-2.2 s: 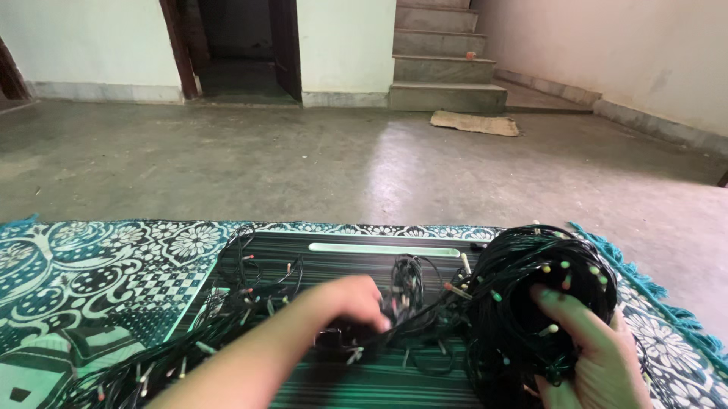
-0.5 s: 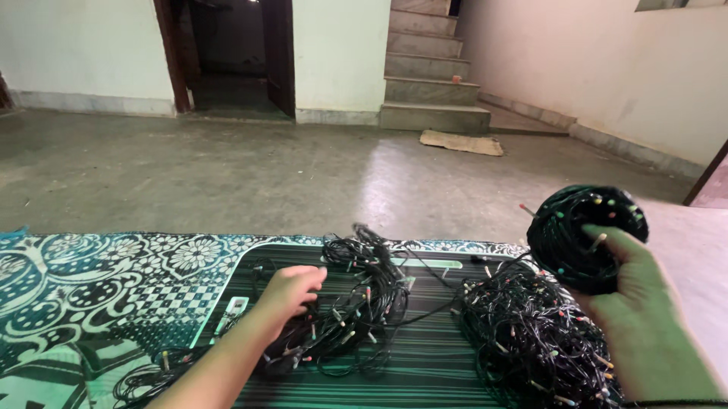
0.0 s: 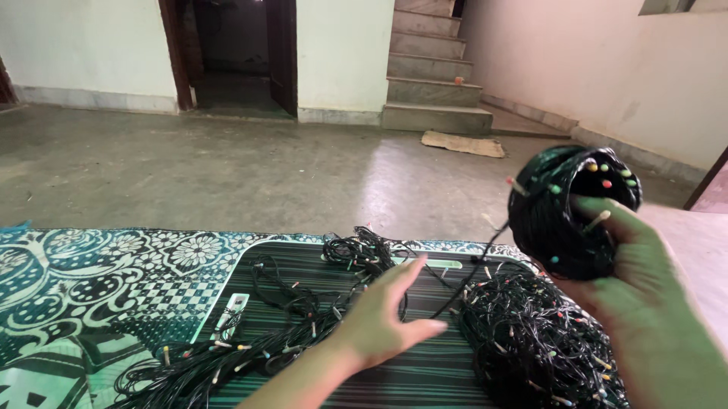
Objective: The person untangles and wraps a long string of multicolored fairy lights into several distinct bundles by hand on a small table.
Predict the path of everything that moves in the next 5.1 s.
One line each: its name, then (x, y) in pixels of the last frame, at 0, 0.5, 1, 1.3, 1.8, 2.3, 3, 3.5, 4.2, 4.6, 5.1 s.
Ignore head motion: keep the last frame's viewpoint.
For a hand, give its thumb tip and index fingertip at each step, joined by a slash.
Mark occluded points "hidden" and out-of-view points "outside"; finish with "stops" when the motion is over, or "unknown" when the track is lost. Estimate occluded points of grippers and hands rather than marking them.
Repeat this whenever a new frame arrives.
round coil of fairy lights: (573, 211) (526, 279) (460, 277) (434, 280) (395, 297) (385, 323) (427, 317) (415, 323) (403, 343) (430, 327) (436, 315)
left hand: (437, 324)/(419, 256) (409, 201)/(424, 220) (392, 287)/(402, 308) (400, 314)/(391, 276) (379, 329)/(358, 279) (363, 334)/(369, 289) (368, 324)/(366, 326) (409, 358)/(377, 296) (394, 352)/(396, 310) (411, 361)/(386, 292) (388, 351)/(369, 287)
right hand: (580, 205)/(559, 183) (528, 270)/(513, 246) (465, 272)/(477, 242) (443, 275)/(446, 255) (423, 316)/(425, 271) (386, 342)/(400, 282) (434, 325)/(437, 290) (399, 363)/(404, 316) (396, 351)/(385, 287) (438, 339)/(438, 293) (451, 337)/(458, 290)

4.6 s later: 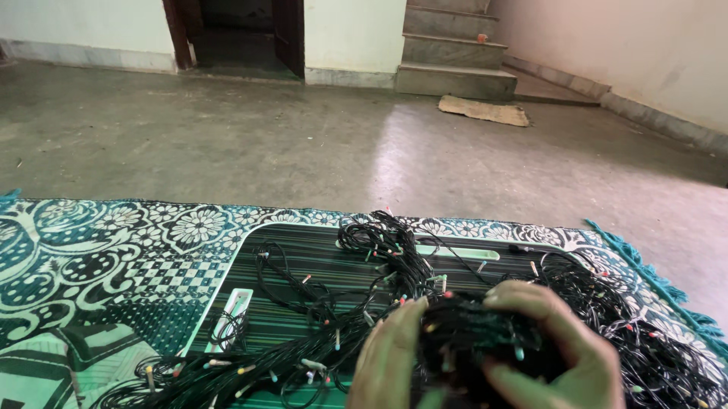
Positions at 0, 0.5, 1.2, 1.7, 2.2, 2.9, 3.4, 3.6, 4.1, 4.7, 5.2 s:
round coil of fairy lights: (483, 352) (498, 343) (464, 354) (500, 359) (507, 357) (534, 357) (548, 361) (537, 367) (492, 389) (386, 280) (285, 188)
long loose hank of fairy lights: (341, 335) (341, 335) (341, 335) (371, 369) (370, 366) (400, 339) (385, 355) (376, 364) outside stops
left hand: (455, 390)/(425, 304) (430, 385)/(404, 299) (427, 365)/(417, 298) (382, 390)/(374, 361) (363, 290)/(358, 302) (430, 262)/(405, 254) (386, 301)/(383, 293) (383, 274)/(372, 284) outside/(497, 378) (389, 267)/(388, 275) (280, 169)/(285, 179)
right hand: (494, 368)/(496, 309) (519, 373)/(534, 315) (467, 361)/(476, 262) (507, 391)/(499, 310) (504, 367)/(510, 309) (536, 371)/(537, 313) (545, 372)/(552, 311) (531, 380)/(533, 309) (477, 350)/(443, 327) (523, 294)/(467, 278) (603, 319)/(596, 321)

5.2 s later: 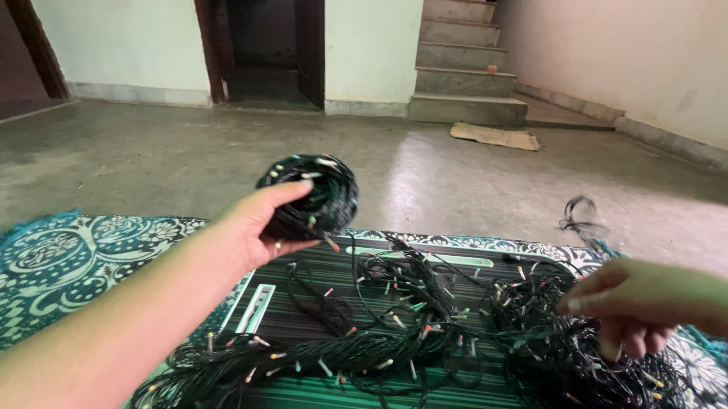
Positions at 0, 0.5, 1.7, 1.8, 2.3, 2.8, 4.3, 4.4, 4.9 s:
round coil of fairy lights: (308, 199) (375, 251) (419, 248) (435, 254) (422, 277) (415, 318) (477, 263) (483, 260) (501, 218)
long loose hank of fairy lights: (358, 347) (358, 347) (358, 347) (358, 347) (358, 347) (358, 347) (370, 354) (363, 349) (359, 222)
left hand: (305, 184)/(308, 192) (376, 234)/(374, 242) (384, 310)/(376, 255) (362, 288)/(382, 293) (432, 325)/(400, 261) (399, 325)/(391, 280) (386, 383)/(382, 336) (366, 357)/(379, 330) (353, 169)/(356, 158)
right hand: (567, 305)/(567, 311) (399, 258)/(364, 220) (414, 256)/(430, 213) (432, 262)/(444, 221) (431, 276)/(430, 265) (411, 361)/(430, 258) (468, 254)/(467, 219) (478, 247)/(479, 211) (513, 197)/(510, 184)

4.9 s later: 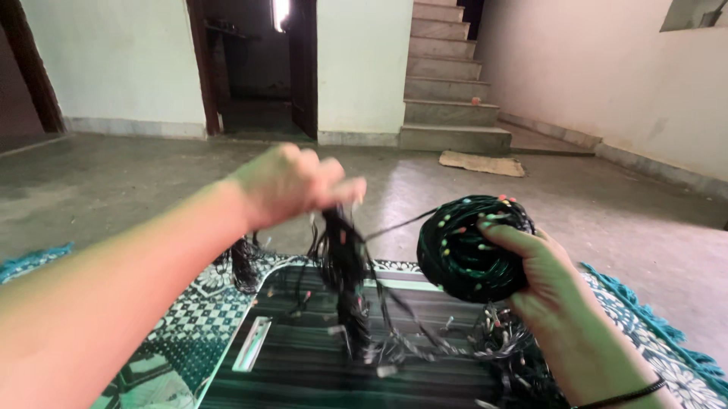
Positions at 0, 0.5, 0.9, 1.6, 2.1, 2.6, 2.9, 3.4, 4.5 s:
round coil of fairy lights: (475, 248) (512, 239) (495, 246) (626, 173) (607, 176) (681, 211) (680, 245) (650, 152) (411, 322)
long loose hank of fairy lights: (339, 256) (358, 290) (368, 340) (354, 283) (374, 308) (366, 332) (332, 320) (301, 312) (301, 312)
left hand: (335, 203)/(338, 193) (319, 239)/(322, 225) (360, 384)/(358, 339) (347, 271)/(354, 244) (478, 326)/(482, 318) (408, 329)/(420, 320) (312, 241)/(314, 247) (491, 243)/(474, 232) (405, 341)/(402, 317)
right hand: (485, 228)/(483, 215) (532, 211)/(528, 200) (504, 225)/(509, 208) (645, 156)/(669, 125) (631, 156)/(642, 129) (704, 193)/(705, 170) (701, 232)/(704, 217) (691, 122)/(687, 91) (423, 343)/(441, 307)

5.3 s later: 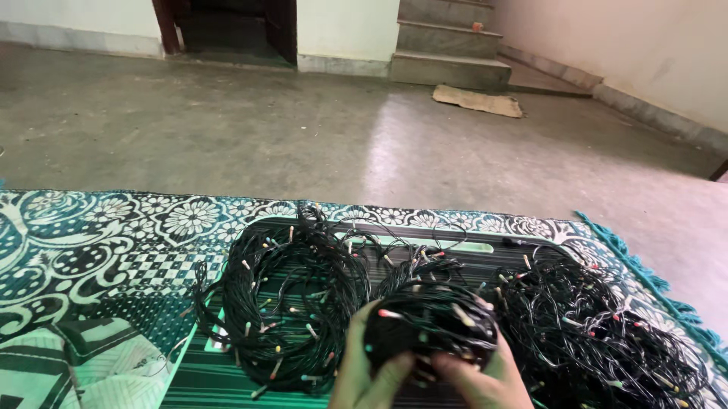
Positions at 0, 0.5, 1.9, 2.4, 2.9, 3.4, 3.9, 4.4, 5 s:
round coil of fairy lights: (430, 329) (482, 338) (516, 334) (521, 320) (563, 307) (548, 320) (549, 340) (537, 166) (534, 145)
long loose hank of fairy lights: (290, 301) (290, 301) (331, 300) (345, 306) (322, 301) (339, 309) (340, 308) (329, 318) (330, 314)
left hand: (407, 360)/(384, 307) (434, 361)/(414, 301) (390, 365)/(374, 335) (380, 355)/(367, 343) (384, 329)/(406, 308) (382, 308)/(397, 297) (369, 251)/(367, 258) (432, 368)/(446, 358) (321, 347)/(307, 306)
right hand: (443, 348)/(451, 297) (463, 376)/(476, 300) (517, 362)/(516, 297) (513, 358)/(512, 293) (553, 320)/(590, 269) (538, 341)/(556, 276) (554, 366)/(548, 288) (542, 170)/(542, 121) (554, 142)/(538, 105)

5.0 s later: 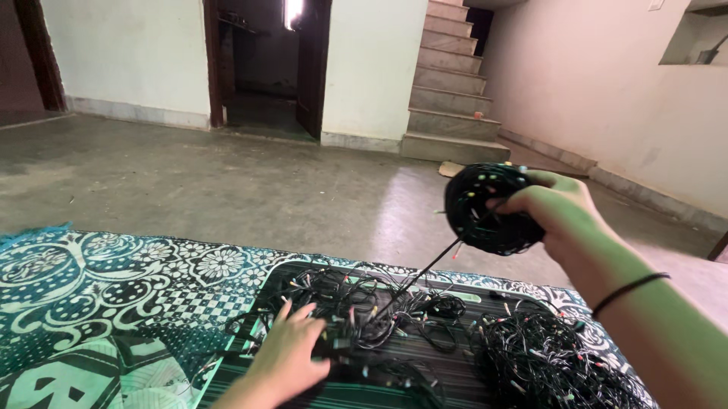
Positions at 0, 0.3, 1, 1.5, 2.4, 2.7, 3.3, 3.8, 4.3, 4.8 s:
round coil of fairy lights: (495, 209) (599, 195) (581, 209) (498, 206) (438, 326) (418, 356) (435, 368) (374, 322) (277, 275) (217, 263)
long loose hank of fairy lights: (341, 329) (348, 282) (374, 324) (343, 316) (343, 316) (343, 316) (343, 316) (343, 316) (373, 350) (387, 314)
left hand: (332, 363)/(322, 328) (341, 244)/(343, 260) (337, 269)/(346, 283) (400, 276)/(398, 258) (415, 335)/(394, 293) (392, 356)/(388, 320) (423, 403)/(407, 318) (374, 336)/(366, 310) (275, 280)/(281, 265) (219, 268)/(230, 258)
right hand: (506, 207)/(497, 182) (604, 189)/(617, 176) (582, 205)/(592, 187) (511, 210)/(503, 170) (442, 344)/(451, 310) (425, 352)/(440, 304) (447, 371)/(460, 326) outside/(429, 324) (418, 401)/(409, 380) (495, 261)/(471, 266)

